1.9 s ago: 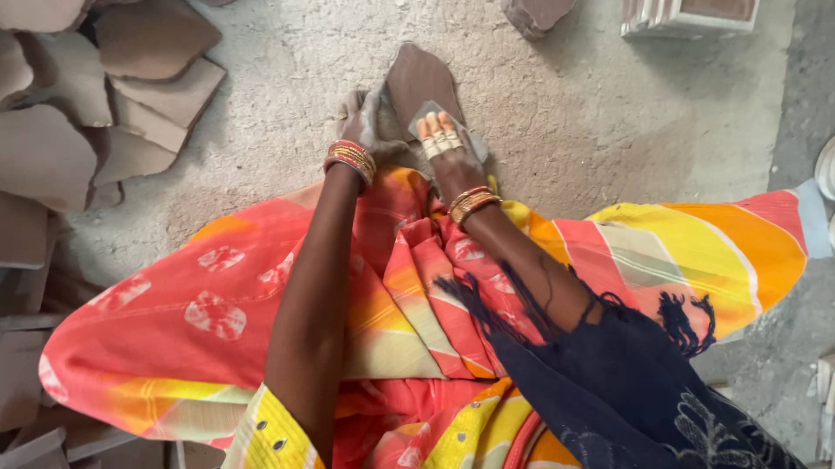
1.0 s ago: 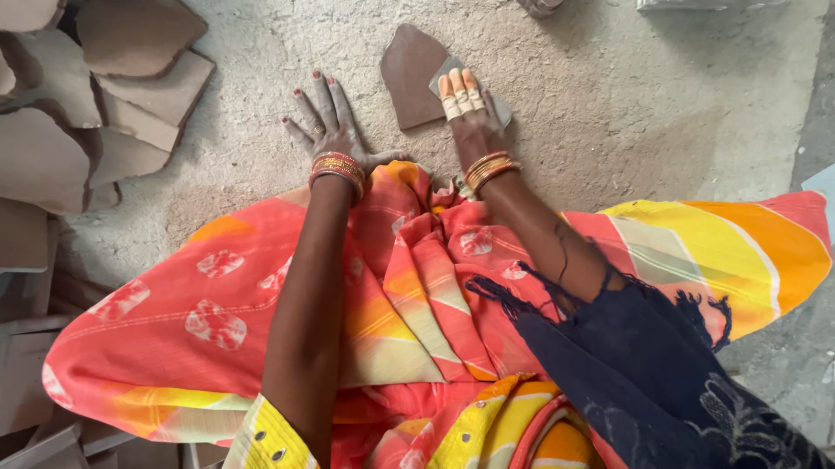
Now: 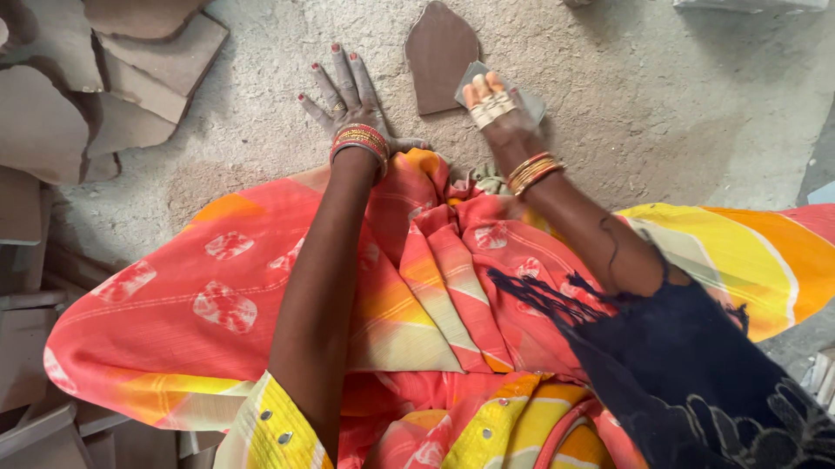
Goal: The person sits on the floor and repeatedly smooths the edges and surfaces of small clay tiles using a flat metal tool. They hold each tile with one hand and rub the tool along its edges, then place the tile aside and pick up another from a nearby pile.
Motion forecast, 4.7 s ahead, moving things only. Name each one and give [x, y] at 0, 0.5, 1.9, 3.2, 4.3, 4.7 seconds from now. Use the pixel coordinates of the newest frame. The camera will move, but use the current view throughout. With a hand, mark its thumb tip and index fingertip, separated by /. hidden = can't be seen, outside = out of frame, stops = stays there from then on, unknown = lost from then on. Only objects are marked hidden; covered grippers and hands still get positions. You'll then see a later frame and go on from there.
flat grey smoothing tool: [500, 98] [480, 112] [474, 120] outside [475, 10] [459, 103]
left hand: [427, 151]/[348, 56] [424, 151]/[345, 55] [428, 150]/[347, 54] [426, 108]/[347, 40] [422, 93]/[350, 35] [422, 93]/[351, 31]
right hand: [502, 116]/[467, 83] [471, 116]/[436, 88] [476, 126]/[448, 83] [433, 6]/outside [467, 40]/[453, 11] [444, 112]/[426, 64]

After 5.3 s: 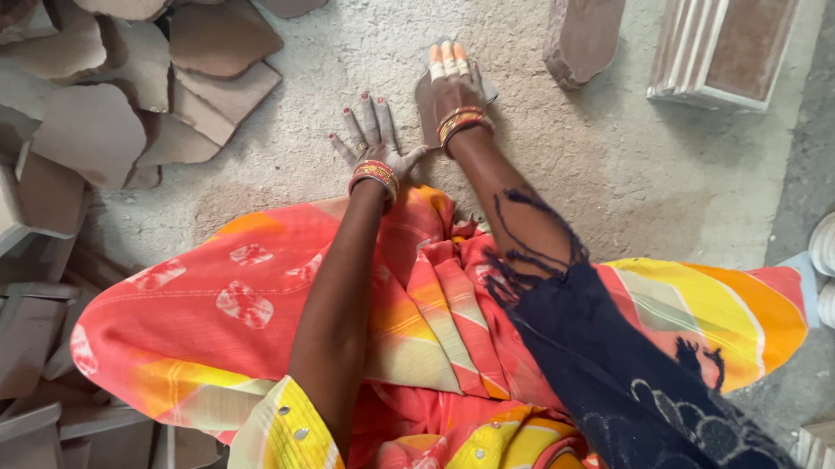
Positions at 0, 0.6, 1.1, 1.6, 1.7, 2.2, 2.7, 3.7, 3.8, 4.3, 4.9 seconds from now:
brown pointed clay tile: [444, 104] [444, 104] [444, 104] [444, 104] [444, 104] [450, 118] [453, 141] [439, 171] [451, 167] [441, 167] [440, 167]
flat grey smoothing tool: [461, 74] [480, 142] [447, 87] [488, 158] [502, 152] [532, 128] [481, 107] [475, 162] [498, 153] [483, 159] [480, 168]
left hand: [437, 149]/[379, 91] [436, 144]/[381, 94] [432, 157]/[376, 95] [401, 184]/[366, 102] [395, 174]/[361, 100] [431, 130]/[439, 25] [442, 132]/[414, 95] [431, 175]/[440, 165] stops
right hand: [440, 89]/[437, 52] [481, 147]/[460, 112] [428, 85]/[403, 33] [480, 158]/[469, 104] [486, 143]/[491, 96] [528, 129]/[549, 65] [481, 125]/[486, 92] [486, 177]/[469, 124] [481, 172]/[477, 128] [480, 187]/[459, 138] [481, 190]/[477, 180]

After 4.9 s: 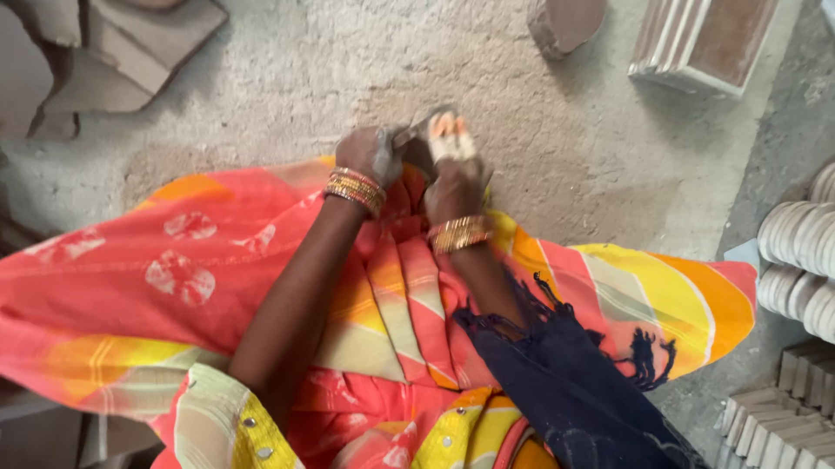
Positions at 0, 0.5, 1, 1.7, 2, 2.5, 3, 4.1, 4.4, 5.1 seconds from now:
brown pointed clay tile: [408, 134] [421, 138] [417, 128] [400, 144] [404, 128] [407, 141] [400, 139] [403, 134] [420, 131] [445, 123]
flat grey smoothing tool: [451, 138] [459, 127] [471, 113] [429, 135] [459, 155] [437, 114] [432, 129] [447, 138] [474, 125] [467, 123]
left hand: [405, 139]/[408, 135] [409, 144]/[416, 135] [405, 136]/[414, 126] [402, 142]/[407, 139] [399, 142]/[402, 132] [394, 141]/[410, 128] [398, 140]/[409, 129] [394, 143]/[402, 134] [413, 137]/[422, 120] [443, 129]/[449, 115]
right hand: [451, 162]/[448, 151] [449, 161]/[444, 151] [472, 146]/[468, 134] [436, 122]/[446, 109] [449, 152]/[460, 142] [431, 106]/[450, 100] [451, 123]/[456, 108] [448, 143]/[432, 84] [468, 124]/[461, 73] [462, 149]/[458, 135]

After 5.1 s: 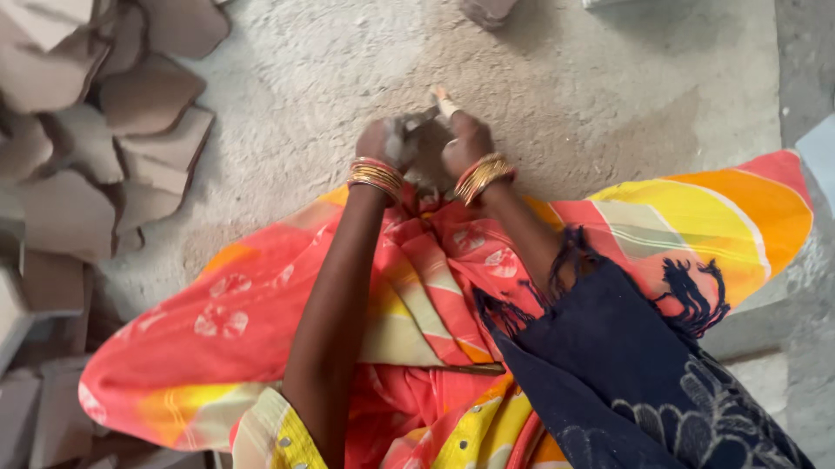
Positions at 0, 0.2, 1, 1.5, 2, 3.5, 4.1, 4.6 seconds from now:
brown pointed clay tile: [417, 122] [403, 131] hidden hidden [414, 135] [409, 133] [407, 139] [406, 131]
flat grey smoothing tool: [445, 115] [437, 137] [421, 146] [424, 134] [461, 130] [432, 97] [420, 118] [437, 139]
left hand: [424, 128]/[426, 114] [416, 132]/[411, 128] [387, 146]/[380, 150] [408, 136]/[400, 140] [400, 148]/[420, 117] [403, 140]/[416, 128] [411, 140]/[413, 133] [402, 138]/[412, 126]
right hand: [449, 140]/[442, 128] [436, 152]/[430, 120] [414, 142]/[411, 96] [420, 147]/[406, 102] [448, 136]/[446, 101] [439, 114]/[449, 91] [433, 136]/[441, 109] [439, 148]/[460, 128]

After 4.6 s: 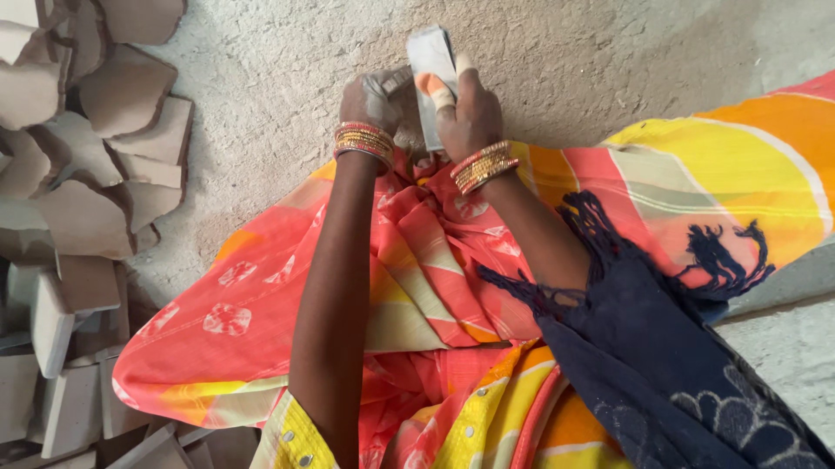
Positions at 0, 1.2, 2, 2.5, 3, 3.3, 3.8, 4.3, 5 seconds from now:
brown pointed clay tile: [401, 82] [391, 90] [390, 78] [436, 62] [439, 67] [439, 64] [439, 71] [423, 74] [395, 81]
flat grey smoothing tool: [434, 86] [441, 63] [424, 63] [474, 57] [476, 60] [487, 69] [477, 71] [449, 52] [445, 36]
left hand: [397, 91]/[406, 75] [380, 107]/[394, 81] [381, 93]/[379, 84] [420, 79]/[418, 77] [412, 86]/[415, 87] [414, 82]/[415, 82] [407, 83]/[414, 87] [403, 80]/[401, 81] [316, 103]/[297, 57]
right hand: [437, 96]/[459, 69] [436, 84]/[450, 68] [437, 79]/[434, 45] [465, 79]/[463, 66] [468, 74]/[460, 60] [466, 67]/[465, 30] [475, 70]/[498, 58] [454, 73]/[478, 44] [444, 55]/[466, 26]

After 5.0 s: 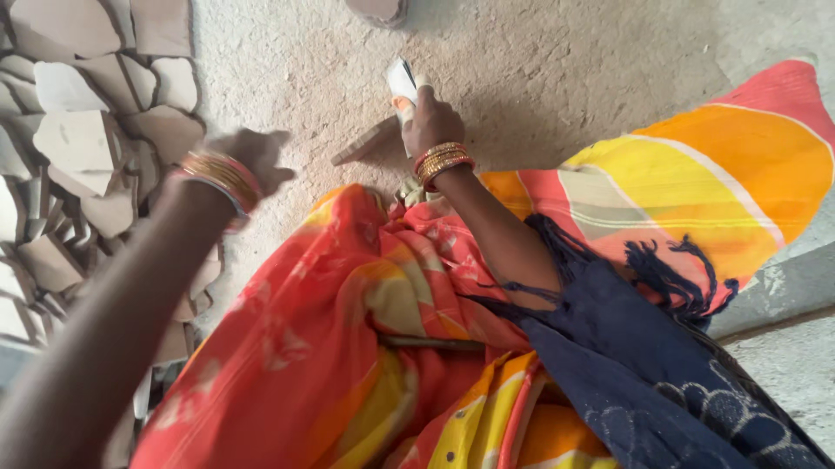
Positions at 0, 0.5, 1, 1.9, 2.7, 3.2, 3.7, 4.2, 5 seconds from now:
brown pointed clay tile: [368, 141] [416, 127] [422, 125] [412, 127] [420, 136] [413, 126] [415, 129] [427, 110] [358, 119]
flat grey smoothing tool: [403, 94] [426, 106] [447, 90] [435, 116] [433, 88] [451, 118] [430, 115] [435, 104] [361, 80]
left hand: [296, 176]/[281, 143] [409, 132]/[406, 140] [406, 128]/[406, 134] [398, 139]/[397, 143] [402, 142]/[403, 148] [407, 141]/[397, 143] [404, 135]/[400, 142] [416, 119]/[414, 124] [353, 140]/[351, 119]
right hand: [406, 109]/[419, 81] [433, 109]/[449, 96] [449, 95]/[464, 81] [437, 132]/[419, 98] [441, 110]/[455, 97] [450, 108]/[464, 103] [426, 108]/[448, 86] [441, 113]/[454, 89] [350, 75]/[364, 61]

